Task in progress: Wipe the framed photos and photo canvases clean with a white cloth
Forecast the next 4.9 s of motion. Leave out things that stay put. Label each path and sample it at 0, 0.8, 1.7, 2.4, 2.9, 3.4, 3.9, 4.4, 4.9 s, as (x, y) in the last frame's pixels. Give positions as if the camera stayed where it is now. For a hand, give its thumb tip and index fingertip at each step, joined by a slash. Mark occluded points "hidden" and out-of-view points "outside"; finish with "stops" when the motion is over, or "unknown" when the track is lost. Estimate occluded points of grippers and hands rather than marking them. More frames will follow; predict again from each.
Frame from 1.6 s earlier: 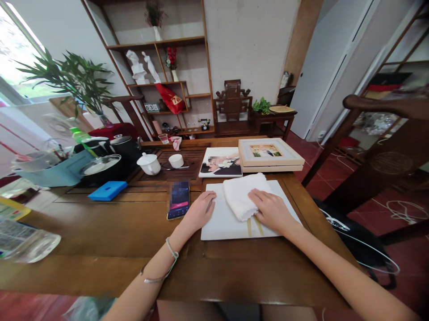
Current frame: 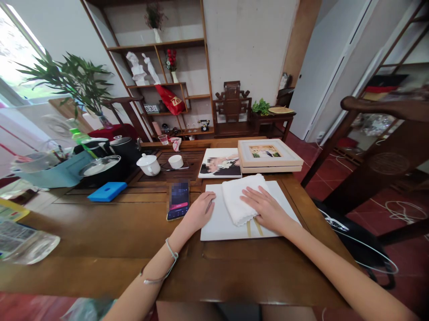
white cleaning cloth: (244, 198) (241, 206) (251, 209) (281, 238) (247, 198) (247, 192) (235, 219) (233, 221) (237, 197)
right hand: (260, 211)/(240, 200) (259, 219)/(239, 210) (256, 222)/(248, 216) (274, 229)/(271, 231) (258, 216)/(242, 199) (260, 207)/(243, 194) (241, 235)/(228, 223) (239, 239)/(225, 227) (234, 212)/(228, 208)

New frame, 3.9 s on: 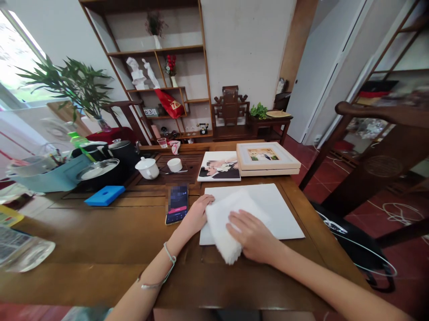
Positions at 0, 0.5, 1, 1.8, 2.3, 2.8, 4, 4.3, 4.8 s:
white cleaning cloth: (235, 222) (232, 224) (236, 200) (237, 213) (237, 196) (237, 190) (226, 194) (217, 191) (230, 227)
left hand: (211, 203)/(218, 202) (211, 204)/(218, 201) (211, 205)/(218, 201) (210, 206)/(218, 201) (211, 205)/(218, 202) (212, 205)/(218, 202) (216, 210)/(223, 209) (217, 212)/(222, 212) (207, 207)/(215, 199)
right hand: (240, 238)/(227, 227) (239, 243)/(225, 230) (233, 215)/(227, 212) (236, 226)/(229, 223) (233, 208)/(227, 204) (238, 200)/(229, 195) (222, 192)/(221, 191) (218, 196)/(214, 195) (240, 243)/(224, 232)

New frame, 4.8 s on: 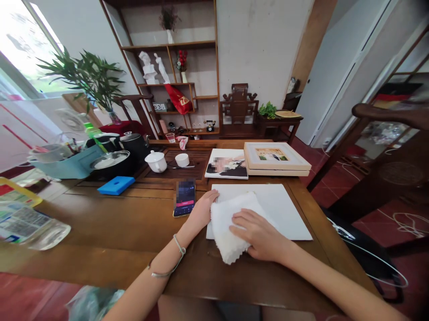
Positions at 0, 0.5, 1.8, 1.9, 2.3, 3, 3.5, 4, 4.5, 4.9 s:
white cleaning cloth: (237, 224) (240, 228) (262, 197) (256, 198) (259, 194) (271, 218) (283, 197) (283, 231) (286, 204) (283, 197)
right hand: (247, 240)/(231, 228) (247, 245)/(230, 227) (260, 211)/(249, 198) (256, 213)/(243, 199) (264, 206)/(253, 198) (263, 227)/(255, 222) (280, 206)/(269, 194) (268, 226)/(263, 223) (276, 205)/(270, 190) (288, 211)/(264, 197)

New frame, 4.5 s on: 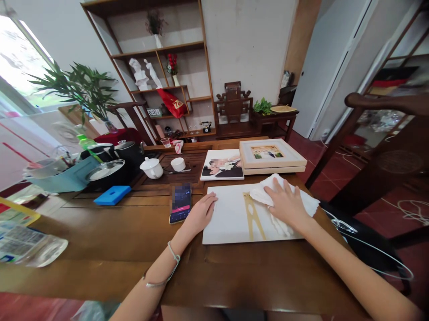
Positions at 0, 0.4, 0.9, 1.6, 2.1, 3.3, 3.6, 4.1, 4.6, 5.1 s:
white cleaning cloth: (283, 202) (279, 196) (296, 242) (241, 230) (273, 210) (245, 196) (234, 231) (251, 212) (279, 192) (275, 195)
right hand: (273, 204)/(266, 189) (284, 209)/(261, 196) (284, 246)/(267, 226) (246, 250)/(225, 238) (265, 220)/(252, 205) (268, 212)/(245, 201) (258, 245)/(232, 241) (254, 230)/(244, 222) (275, 202)/(266, 188) (267, 207)/(257, 191)

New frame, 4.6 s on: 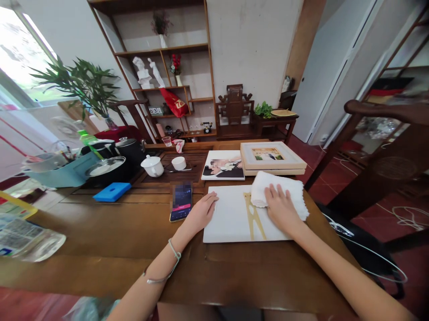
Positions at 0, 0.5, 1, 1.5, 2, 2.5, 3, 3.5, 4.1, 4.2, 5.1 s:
white cleaning cloth: (278, 194) (275, 197) (274, 207) (286, 201) (250, 218) (258, 227) (267, 203) (243, 213) (238, 223) (238, 216) (240, 209)
right hand: (274, 203)/(266, 189) (266, 209)/(257, 193) (269, 221)/(259, 216) (278, 210)/(272, 203) (262, 234)/(243, 224) (265, 241)/(257, 236) (268, 217)/(256, 206) (258, 229)/(239, 218) (258, 237)/(236, 228) (259, 230)/(237, 220) (262, 222)/(242, 211)

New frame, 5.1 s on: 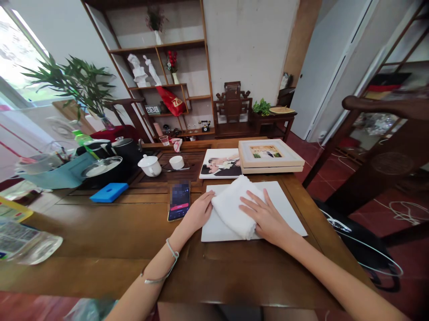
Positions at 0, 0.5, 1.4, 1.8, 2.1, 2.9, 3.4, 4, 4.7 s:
white cleaning cloth: (238, 207) (241, 206) (265, 200) (246, 222) (280, 205) (265, 203) (272, 192) (277, 189) (259, 186)
right hand: (260, 220)/(240, 209) (259, 221)/(243, 211) (267, 213)/(256, 202) (258, 237)/(247, 232) (273, 213)/(268, 209) (266, 219)/(254, 213) (270, 205)/(259, 192) (276, 199)/(266, 189) (261, 196)/(250, 191)

